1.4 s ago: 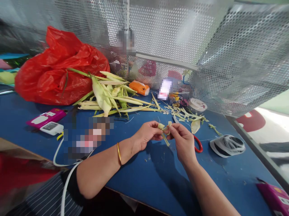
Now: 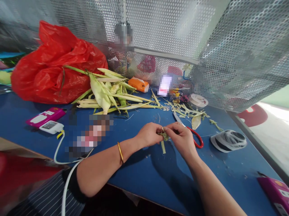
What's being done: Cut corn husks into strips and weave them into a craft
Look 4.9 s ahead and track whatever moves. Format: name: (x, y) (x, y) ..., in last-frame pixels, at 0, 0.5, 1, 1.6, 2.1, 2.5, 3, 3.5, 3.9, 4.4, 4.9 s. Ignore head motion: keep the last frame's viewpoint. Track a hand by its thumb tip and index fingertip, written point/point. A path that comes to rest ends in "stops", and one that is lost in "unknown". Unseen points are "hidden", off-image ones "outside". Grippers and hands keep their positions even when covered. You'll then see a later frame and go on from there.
woven corn husk strips: (164, 137) (169, 140) (166, 131) (164, 129) (159, 117) (160, 118) (160, 117) (160, 118) (161, 119) (162, 120) (160, 122)
left hand: (163, 138)/(164, 136) (172, 146)/(166, 148) (171, 135)/(169, 139) (167, 131)/(169, 135) (166, 121)/(165, 123) (168, 122)/(168, 125) (165, 119)/(166, 124) (165, 118)/(165, 121) (167, 121)/(168, 124) (166, 123)/(167, 123) (171, 125)/(165, 129)
right hand: (165, 127)/(164, 133) (169, 123)/(169, 129) (171, 121)/(168, 126) (172, 123)/(171, 129) (171, 124)/(169, 127) (162, 128)/(163, 136) (162, 132)/(167, 141) (162, 136)/(161, 142) (162, 129)/(160, 137) (170, 125)/(169, 124) (168, 127)/(168, 134)

